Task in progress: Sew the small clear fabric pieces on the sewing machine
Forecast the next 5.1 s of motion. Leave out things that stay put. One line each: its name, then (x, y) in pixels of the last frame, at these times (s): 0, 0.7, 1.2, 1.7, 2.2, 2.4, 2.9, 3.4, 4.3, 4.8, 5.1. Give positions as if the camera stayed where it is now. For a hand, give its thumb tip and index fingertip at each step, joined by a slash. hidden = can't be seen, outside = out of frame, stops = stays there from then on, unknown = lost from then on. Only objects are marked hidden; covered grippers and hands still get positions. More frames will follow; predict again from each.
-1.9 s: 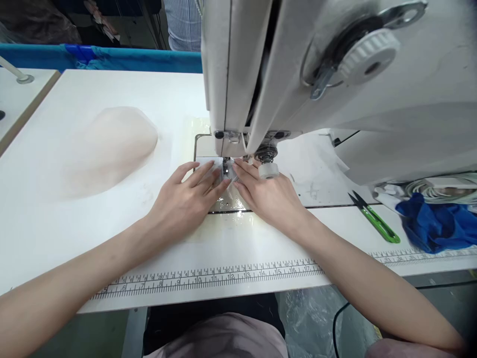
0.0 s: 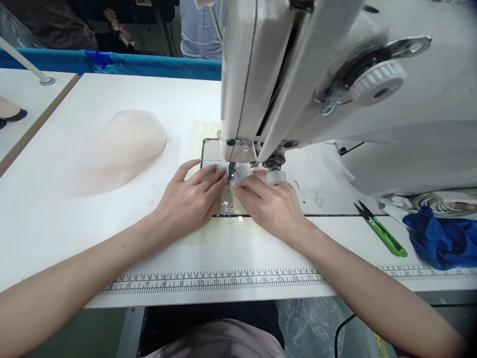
sheer clear fabric piece: (231, 179) (231, 176) (228, 174) (233, 186) (212, 216) (184, 227) (166, 241) (86, 239) (121, 153) hidden hidden
left hand: (218, 193)/(235, 179) (218, 192)/(234, 181) (219, 188)/(231, 170) (223, 199)/(234, 183) (201, 194)/(191, 204) (178, 183)/(170, 197) (155, 272)/(171, 265) (46, 199)/(58, 203) (107, 107)/(113, 105) unknown
right hand: (246, 188)/(238, 192) (241, 193)/(237, 190) (238, 191)/(236, 181) (240, 198)/(234, 199) (233, 230)/(231, 222) (221, 221)/(222, 222) (169, 205)/(170, 204) (125, 199)/(105, 189) (160, 163)/(161, 126) (313, 202)/(289, 190) (330, 174)/(314, 173)

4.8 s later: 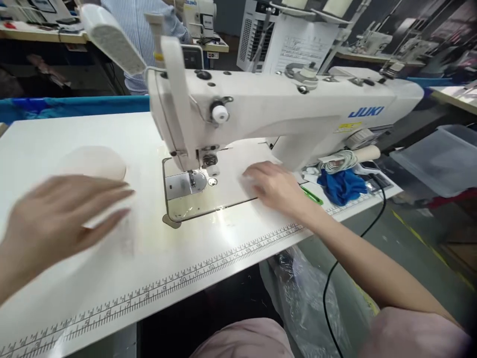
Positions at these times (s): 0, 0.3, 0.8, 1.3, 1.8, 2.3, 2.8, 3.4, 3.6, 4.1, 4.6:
sheer clear fabric piece: (246, 174) (248, 171) (282, 248) (218, 258) (192, 251) (195, 239) (195, 235) (193, 238) (193, 236) (195, 239) (197, 224)
right hand: (254, 185)/(238, 182) (262, 164)/(254, 166) (258, 241)/(283, 240) (205, 213)/(232, 231) (185, 211)/(205, 229) (192, 201)/(196, 204) (197, 206)/(193, 202) (200, 205)/(192, 208) (202, 207)/(195, 212) (204, 216)/(201, 228) (197, 195)/(195, 200)

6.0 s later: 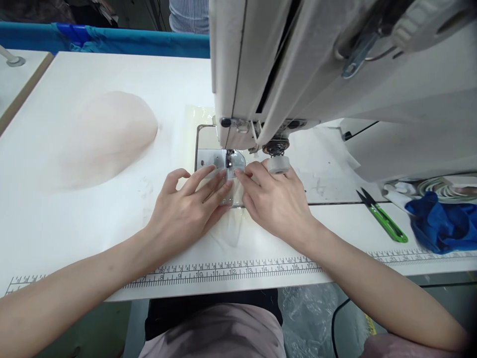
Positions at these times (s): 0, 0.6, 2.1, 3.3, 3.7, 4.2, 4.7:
sheer clear fabric piece: (231, 204) (232, 197) (235, 193) (232, 190) (231, 181) (230, 181) (237, 170)
left hand: (226, 199)/(233, 182) (229, 194)/(233, 177) (218, 194)/(215, 198) (220, 202)/(233, 194) (220, 188)/(233, 180) (219, 181)/(222, 182) (232, 173)/(219, 187)
right hand: (250, 183)/(238, 172) (252, 178)/(242, 169) (254, 199)/(252, 196) (248, 198)/(239, 203) (248, 184)/(238, 189) (241, 179)/(238, 180) (245, 168)/(244, 172)

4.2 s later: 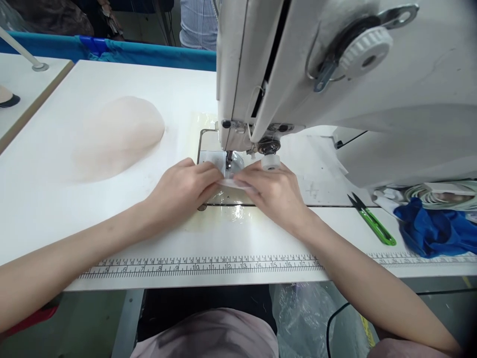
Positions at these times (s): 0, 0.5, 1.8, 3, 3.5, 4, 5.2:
sheer clear fabric piece: (230, 179) (236, 169) (228, 173) (224, 164) (225, 164) (223, 166) (230, 177)
left hand: (219, 178)/(222, 180) (231, 171)/(219, 184) (219, 187)/(231, 178) (220, 177)/(229, 168) (219, 179)/(230, 167) (218, 178)/(208, 172) (226, 193)/(232, 178)
right hand: (240, 177)/(237, 179) (243, 167)/(242, 172) (242, 181)/(231, 183) (240, 176)/(233, 170) (240, 175)/(235, 171) (234, 181)/(240, 169) (243, 177)/(241, 179)

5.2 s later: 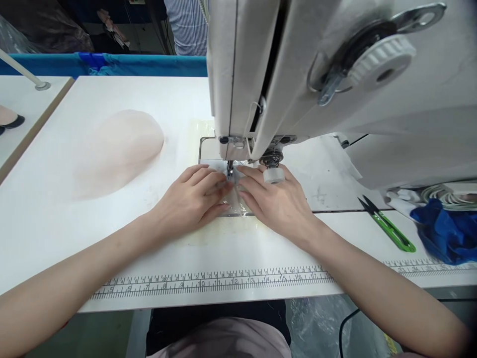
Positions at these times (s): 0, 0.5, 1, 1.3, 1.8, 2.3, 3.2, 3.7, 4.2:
sheer clear fabric piece: (231, 187) (231, 185) (231, 186) (230, 188) (230, 198) (230, 196) (227, 188) (228, 183) (226, 179)
left hand: (228, 205)/(233, 188) (227, 209)/(233, 186) (228, 208)/(233, 185) (229, 223)/(233, 188) (226, 210)/(229, 196) (221, 209)/(230, 199) (222, 205)/(229, 192) (224, 206)/(230, 189) (225, 205)/(228, 188)
right hand: (245, 187)/(243, 188) (247, 187)/(241, 190) (242, 187)/(242, 185) (241, 190)/(237, 183) (242, 202)/(237, 200) (242, 204)/(235, 208) (239, 196)/(233, 193) (237, 196)/(231, 189) (236, 193)/(233, 186)

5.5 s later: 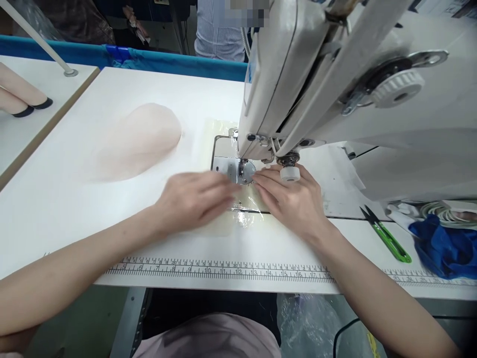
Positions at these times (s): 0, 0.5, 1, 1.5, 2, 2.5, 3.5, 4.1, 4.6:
sheer clear fabric piece: (237, 184) (229, 200) (235, 215) (238, 220) (239, 214) (239, 211) (239, 213) (238, 215) (239, 211)
left hand: (233, 203)/(238, 192) (225, 183)/(223, 188) (234, 200)/(228, 201) (238, 208)/(241, 213) (236, 199)/(241, 198) (234, 198)/(240, 195) (235, 196)/(239, 200) (233, 199)/(242, 195) (234, 197)/(240, 192)
right hand: (261, 183)/(254, 182) (238, 208)/(242, 184) (239, 204)/(240, 201) (240, 206)/(241, 209) (243, 204)/(243, 199) (245, 204)/(241, 197) (246, 202)/(245, 199) (249, 199)/(243, 205) (246, 202)/(241, 195)

